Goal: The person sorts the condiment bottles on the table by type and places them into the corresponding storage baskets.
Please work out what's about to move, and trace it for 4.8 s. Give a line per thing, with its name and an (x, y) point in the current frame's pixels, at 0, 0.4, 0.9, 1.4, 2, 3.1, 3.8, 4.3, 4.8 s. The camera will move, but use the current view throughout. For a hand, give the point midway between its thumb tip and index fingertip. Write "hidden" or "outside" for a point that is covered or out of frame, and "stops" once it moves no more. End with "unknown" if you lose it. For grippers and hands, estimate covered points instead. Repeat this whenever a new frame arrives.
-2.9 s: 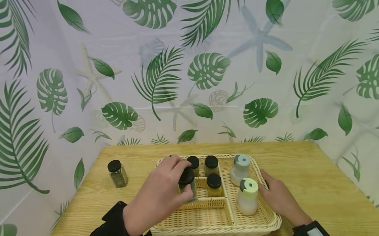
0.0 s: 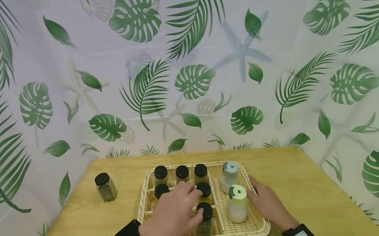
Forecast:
black-lidded glass jar of green herbs: (106, 187) (106, 187) (106, 187) hidden hidden (108, 186) (117, 186) (128, 190) (138, 199)
left hand: (207, 196) (178, 176) (151, 168) (134, 165) (125, 168) (121, 170) (131, 169) (142, 174) (152, 182)

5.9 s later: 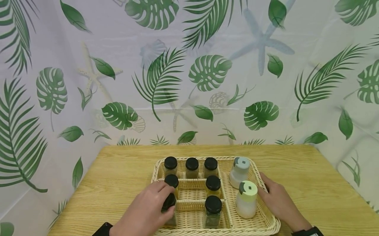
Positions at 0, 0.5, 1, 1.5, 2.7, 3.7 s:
cream wicker divided basket: (211, 197) (211, 197) (211, 197) (211, 197) (210, 194) (208, 171)
left hand: (183, 194) (184, 196) (185, 193) (186, 191) (165, 170) (168, 153)
right hand: (257, 170) (257, 171) (257, 171) (257, 171) (256, 168) (249, 151)

